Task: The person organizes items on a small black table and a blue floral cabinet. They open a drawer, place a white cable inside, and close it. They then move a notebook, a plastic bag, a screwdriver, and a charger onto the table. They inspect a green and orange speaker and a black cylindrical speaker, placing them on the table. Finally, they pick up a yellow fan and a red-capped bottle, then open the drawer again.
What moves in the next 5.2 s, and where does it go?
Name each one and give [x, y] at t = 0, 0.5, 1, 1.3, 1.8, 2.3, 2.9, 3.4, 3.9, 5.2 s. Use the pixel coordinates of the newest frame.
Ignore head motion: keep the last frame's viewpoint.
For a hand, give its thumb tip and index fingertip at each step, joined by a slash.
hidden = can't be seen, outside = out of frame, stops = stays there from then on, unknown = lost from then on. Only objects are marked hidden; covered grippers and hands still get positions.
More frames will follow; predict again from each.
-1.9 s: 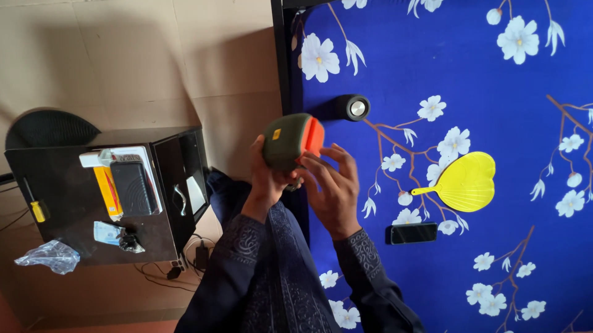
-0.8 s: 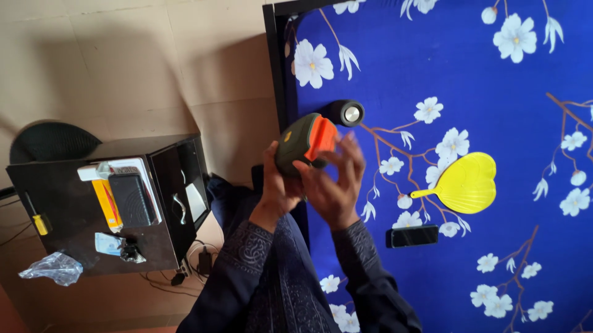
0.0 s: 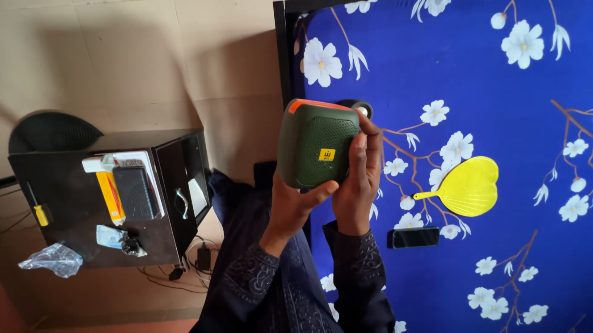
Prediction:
green and orange speaker: [319, 144] [319, 141] [322, 143] [319, 144] [330, 146] [333, 141] [313, 138] [284, 154] [225, 171] outside
left hand: [340, 187]/[312, 144] [339, 180]/[315, 142] [344, 185]/[321, 147] [343, 179]/[317, 147] [337, 166]/[294, 154] [333, 162]/[295, 150] [333, 177]/[293, 154] [256, 162]/[311, 187] [226, 176]/[266, 174] outside/[22, 195]
right hand: [367, 139]/[360, 114] [312, 166]/[365, 113] [330, 156]/[367, 115] [322, 156]/[358, 114] [361, 165]/[354, 110] [313, 170]/[366, 107] [361, 121]/[340, 105] [320, 157]/[312, 108] [238, 194]/[232, 164] [15, 244]/[28, 219]

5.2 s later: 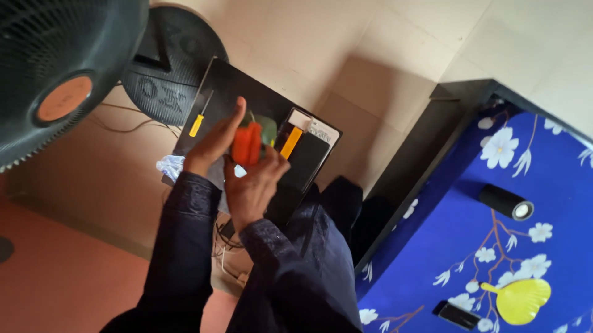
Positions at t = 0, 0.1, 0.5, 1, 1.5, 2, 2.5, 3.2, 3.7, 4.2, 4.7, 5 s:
green and orange speaker: [253, 141] [255, 131] [259, 116] [266, 113] [264, 111] [263, 110] [267, 107] [271, 106] [269, 114] stops
black cylindrical speaker: [506, 202] [506, 202] [506, 202] [506, 202] [506, 202] [506, 202] [506, 202] [506, 202] [506, 202] [506, 202] [505, 203] [494, 222]
left hand: [253, 107]/[260, 118] [260, 105]/[261, 117] [265, 106]/[253, 111] [288, 108]/[264, 103] [289, 107]/[265, 101] [270, 85]/[263, 87] [284, 75]/[291, 83] [281, 67]/[286, 68] [287, 163]/[287, 162] [402, 211]/[402, 213] [449, 193]/[447, 195] [460, 225]/[476, 215]
right hand: [229, 159]/[266, 147] [228, 153]/[262, 136] [237, 160]/[260, 129] [250, 166]/[273, 134] [252, 166]/[273, 134] [254, 173]/[271, 141] [247, 156]/[259, 123] [254, 156]/[259, 121] [390, 242]/[394, 227] [477, 211]/[515, 215] [485, 204]/[518, 199] [475, 224]/[505, 219]

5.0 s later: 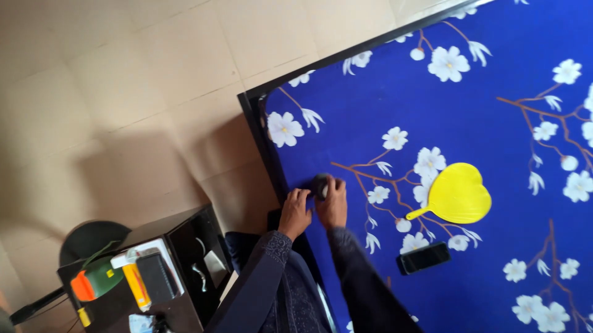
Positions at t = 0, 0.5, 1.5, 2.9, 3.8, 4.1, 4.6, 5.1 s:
black cylindrical speaker: [322, 187] [326, 198] [299, 189] [290, 188] [285, 188] [273, 190] [255, 193] [241, 209]
left hand: [307, 210]/[310, 192] [331, 208]/[318, 180] [294, 170]/[305, 169] [293, 198]/[288, 176] [268, 175]/[271, 173] [257, 178]/[262, 176] [241, 184]/[249, 182] [230, 198]/[259, 214]
right hand: [317, 198]/[327, 177] [314, 209]/[333, 180] [292, 193]/[314, 175] [305, 190]/[304, 177] [280, 199]/[283, 190] [265, 190]/[283, 163] [250, 209]/[271, 188] [245, 182]/[230, 182]

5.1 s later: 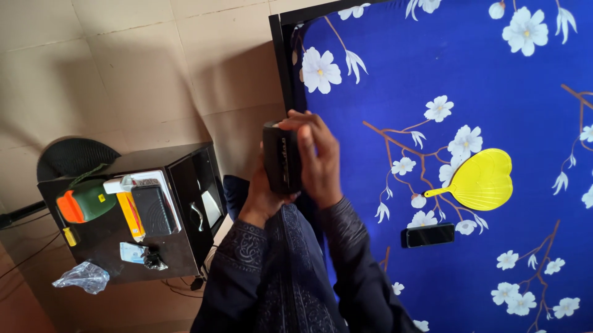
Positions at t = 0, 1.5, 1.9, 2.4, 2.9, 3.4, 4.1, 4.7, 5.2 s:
black cylindrical speaker: [282, 159] [317, 165] [315, 164] [317, 142] [315, 127] [290, 148] [94, 262] [108, 244] [123, 222]
left hand: [259, 143]/[288, 167] [307, 166]/[292, 145] [302, 156]/[284, 156] [317, 168]/[293, 116] [308, 150]/[311, 121] [282, 186]/[291, 176] [92, 223]/[102, 211] [101, 226]/[127, 220] [130, 209]/[140, 207]
right hand: [305, 128]/[279, 124] [341, 198]/[370, 179] [336, 208]/[367, 191] [347, 169]/[354, 139] [343, 120]/[307, 104] [321, 129]/[264, 96] outside/[18, 280] [103, 273]/[65, 264] [116, 243]/[70, 238]

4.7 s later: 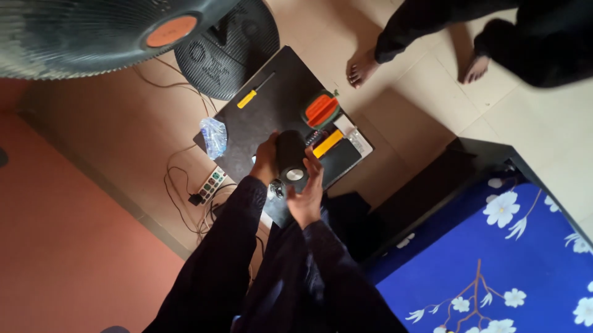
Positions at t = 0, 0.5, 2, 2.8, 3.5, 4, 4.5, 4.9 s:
black cylindrical speaker: [292, 157] [293, 143] [292, 138] stops
left hand: [282, 129]/[285, 139] [286, 129]/[282, 131] [277, 132]/[283, 137] [252, 193]/[255, 182] [461, 236]/[502, 220] [392, 223]/[399, 200] [341, 213]/[338, 210] [390, 243]/[390, 240]
right hand: [293, 185]/[305, 160] [300, 164]/[296, 131] [304, 162]/[306, 150] [346, 215]/[355, 206] [508, 260]/[516, 214] [472, 324]/[471, 291] outside [439, 321]/[426, 326]

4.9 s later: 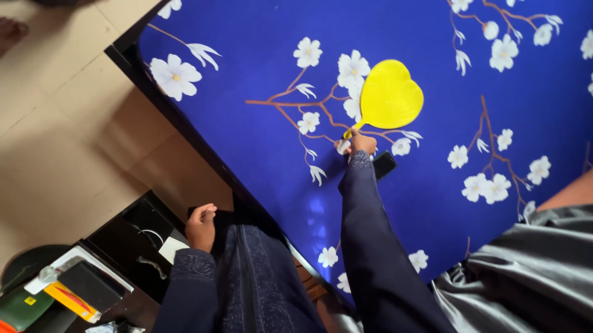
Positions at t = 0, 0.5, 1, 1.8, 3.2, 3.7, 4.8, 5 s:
yellow plastic hand fan: [389, 96] [366, 102] [215, 162] [93, 317] outside outside outside outside
small black bunch of keys: [123, 328] [123, 328] [123, 328] [123, 328] [121, 329] [117, 329] [118, 311] [124, 309]
left hand: [210, 208]/[211, 203] [193, 227]/[194, 224] [190, 214]/[191, 209] [102, 326]/[104, 321] outside outside outside outside
right hand: [351, 125]/[359, 137] [326, 130]/[331, 134] [237, 218]/[238, 206] [204, 266]/[198, 257] outside/[109, 317] [117, 329]/[108, 330] [116, 318]/[114, 313] [120, 319]/[118, 310]

